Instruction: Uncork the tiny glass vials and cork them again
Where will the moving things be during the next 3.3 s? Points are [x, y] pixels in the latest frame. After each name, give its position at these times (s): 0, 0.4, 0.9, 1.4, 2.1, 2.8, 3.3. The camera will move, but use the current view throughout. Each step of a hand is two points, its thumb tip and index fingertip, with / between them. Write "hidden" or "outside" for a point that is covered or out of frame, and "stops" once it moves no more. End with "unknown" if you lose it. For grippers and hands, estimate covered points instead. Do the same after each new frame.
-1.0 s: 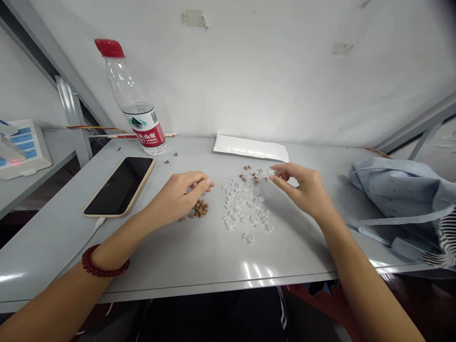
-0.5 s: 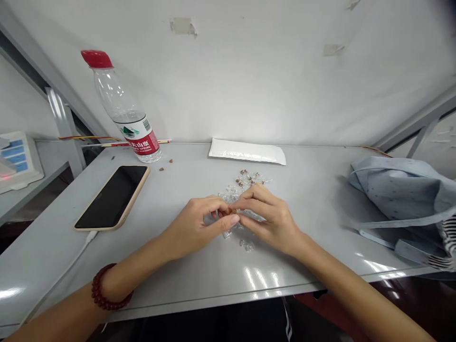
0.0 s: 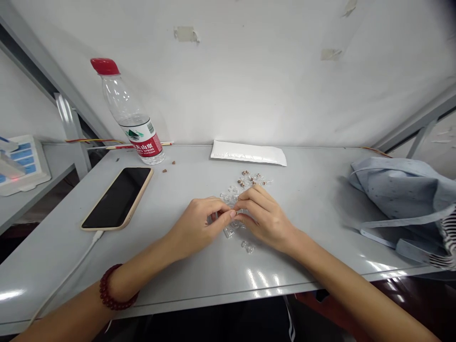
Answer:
tiny clear glass vial: [234, 211] [233, 212] [263, 181] [264, 188] [265, 181] hidden hidden
left hand: [235, 213]/[233, 224] [232, 212]/[232, 226] [203, 211]/[205, 217] [209, 201]/[209, 215] [208, 199]/[207, 211] [217, 200]/[220, 203] [228, 212]/[225, 225]
right hand: [235, 212]/[235, 215] [235, 216]/[234, 217] [266, 183]/[265, 184] [267, 192]/[264, 194] [272, 184]/[264, 179] [268, 182]/[261, 181] [253, 202]/[241, 203]

